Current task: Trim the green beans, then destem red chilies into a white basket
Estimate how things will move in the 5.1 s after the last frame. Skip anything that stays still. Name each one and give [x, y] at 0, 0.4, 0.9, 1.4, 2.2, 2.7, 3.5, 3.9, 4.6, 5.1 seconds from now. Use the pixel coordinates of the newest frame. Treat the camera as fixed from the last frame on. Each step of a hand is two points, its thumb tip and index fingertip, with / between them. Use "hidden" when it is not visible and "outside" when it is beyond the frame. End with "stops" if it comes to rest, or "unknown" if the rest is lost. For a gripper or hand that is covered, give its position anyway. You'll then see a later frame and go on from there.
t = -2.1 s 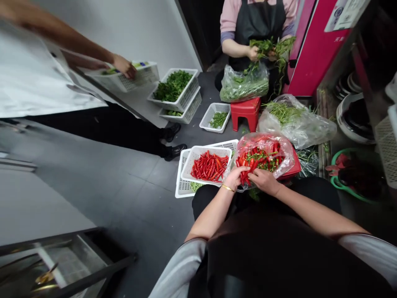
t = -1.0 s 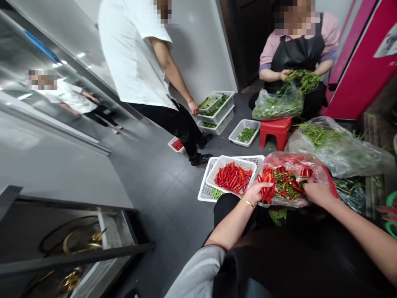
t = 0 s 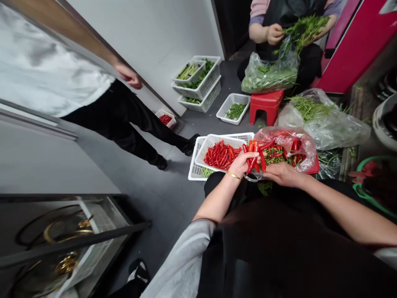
handful of red chilies: [254, 156] [212, 146] hidden hidden hidden hidden hidden hidden hidden hidden
handful of red chilies: hidden hidden hidden hidden hidden [264, 169] [262, 169] [264, 158] [258, 155] [260, 161]
left hand: [260, 152]/[261, 147] [218, 143]/[215, 141] [254, 151]/[252, 152] [272, 150]/[271, 152] [260, 167]/[258, 163] [272, 162]/[269, 164] [273, 165]/[268, 164] [272, 154]/[269, 156] [267, 154]/[264, 153] [267, 158]/[269, 158]
right hand: [262, 176]/[270, 182] [280, 159]/[280, 157] [275, 163]/[279, 167] [272, 161]/[276, 168] [271, 168]/[271, 168] [267, 172]/[269, 173] [271, 149]/[278, 152] [273, 164]/[272, 167] [268, 156]/[271, 157] [265, 170]/[267, 175]

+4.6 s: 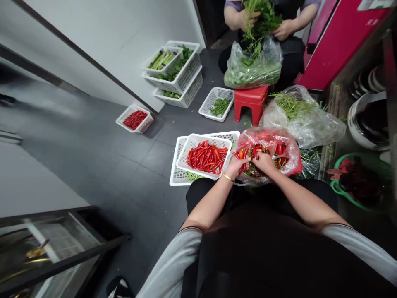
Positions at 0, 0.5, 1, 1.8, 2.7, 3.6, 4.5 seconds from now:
left hand: [252, 158]/[249, 156] [251, 162]/[253, 161] [246, 160]/[248, 155] [257, 166]/[255, 155] [250, 162]/[245, 157] [255, 164]/[253, 152] [247, 161]/[245, 156]
right hand: [253, 159]/[256, 159] [250, 175]/[252, 179] [261, 160]/[260, 159] [259, 159]/[259, 157] [256, 158]/[254, 156] [258, 156]/[262, 161] [256, 160]/[255, 159]

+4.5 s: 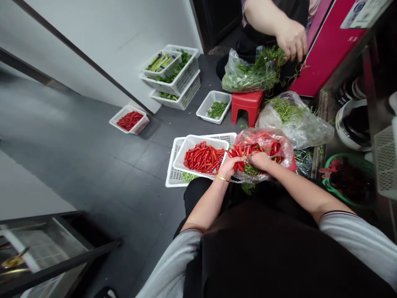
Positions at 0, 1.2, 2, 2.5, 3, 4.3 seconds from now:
handful of red chilies: [238, 157] [243, 165] [245, 162] [213, 157] hidden hidden
left hand: [245, 159]/[243, 155] [252, 166]/[251, 160] [252, 161]/[252, 157] [215, 156]/[219, 152] unknown
right hand: [254, 159]/[253, 159] [249, 155]/[249, 160] [254, 168]/[256, 168] [254, 175]/[259, 180] [261, 159]/[261, 159] [245, 156]/[248, 159]

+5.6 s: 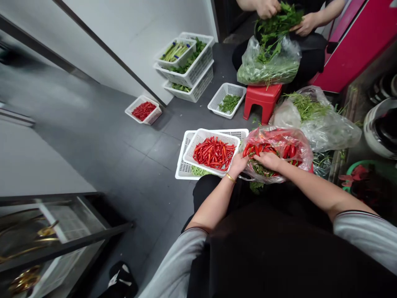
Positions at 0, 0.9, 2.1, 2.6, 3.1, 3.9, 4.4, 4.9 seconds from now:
handful of red chilies: hidden [258, 161] [252, 163] [251, 170] [251, 159] [257, 165] [241, 151] [247, 156]
right hand: [260, 160]/[256, 158] [265, 154]/[267, 156] [273, 154]/[271, 150] [273, 165]/[272, 162] [265, 162]/[270, 162] [265, 152]/[269, 154] [271, 168]/[273, 167] [264, 160]/[264, 158]

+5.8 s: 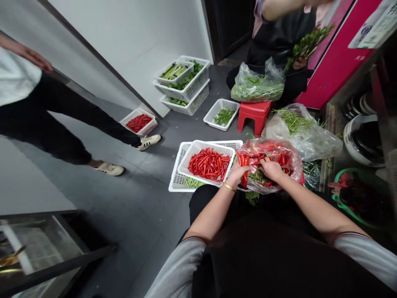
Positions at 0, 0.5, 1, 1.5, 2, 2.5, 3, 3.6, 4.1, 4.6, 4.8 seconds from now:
clear plastic bag of red chilies: [270, 164] [270, 164] [270, 164] [270, 164] [270, 164] [270, 164] [270, 164] [271, 165] [268, 167] [291, 161] [275, 161]
handful of red chilies: [243, 166] [247, 164] [249, 166] [255, 168] [244, 165] [227, 158] [205, 160] hidden hidden hidden hidden
left hand: [256, 168]/[250, 165] [259, 164]/[253, 159] [259, 165]/[253, 161] [265, 175]/[259, 164] [255, 164]/[251, 161] [236, 156]/[232, 154] [204, 154]/[200, 155] [257, 173]/[253, 159] unknown
right hand: [261, 165]/[260, 163] [258, 160]/[263, 161] [257, 171]/[260, 178] [256, 185]/[260, 191] [254, 162]/[255, 160] [264, 164]/[263, 164] [261, 155]/[260, 155] [290, 146]/[290, 136] [260, 154]/[264, 144] unknown

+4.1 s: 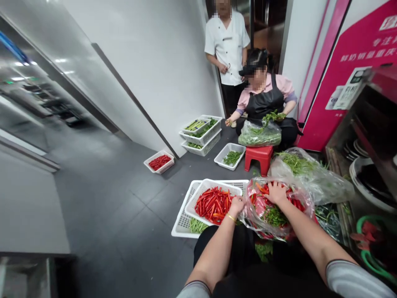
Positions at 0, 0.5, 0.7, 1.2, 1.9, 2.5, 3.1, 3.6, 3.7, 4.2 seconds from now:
clear plastic bag of red chilies: [277, 208] [295, 201] [282, 201] [280, 202] [283, 209] stops
handful of red chilies: hidden hidden hidden hidden hidden [263, 221] [259, 214] [270, 211] [268, 212] [258, 213]

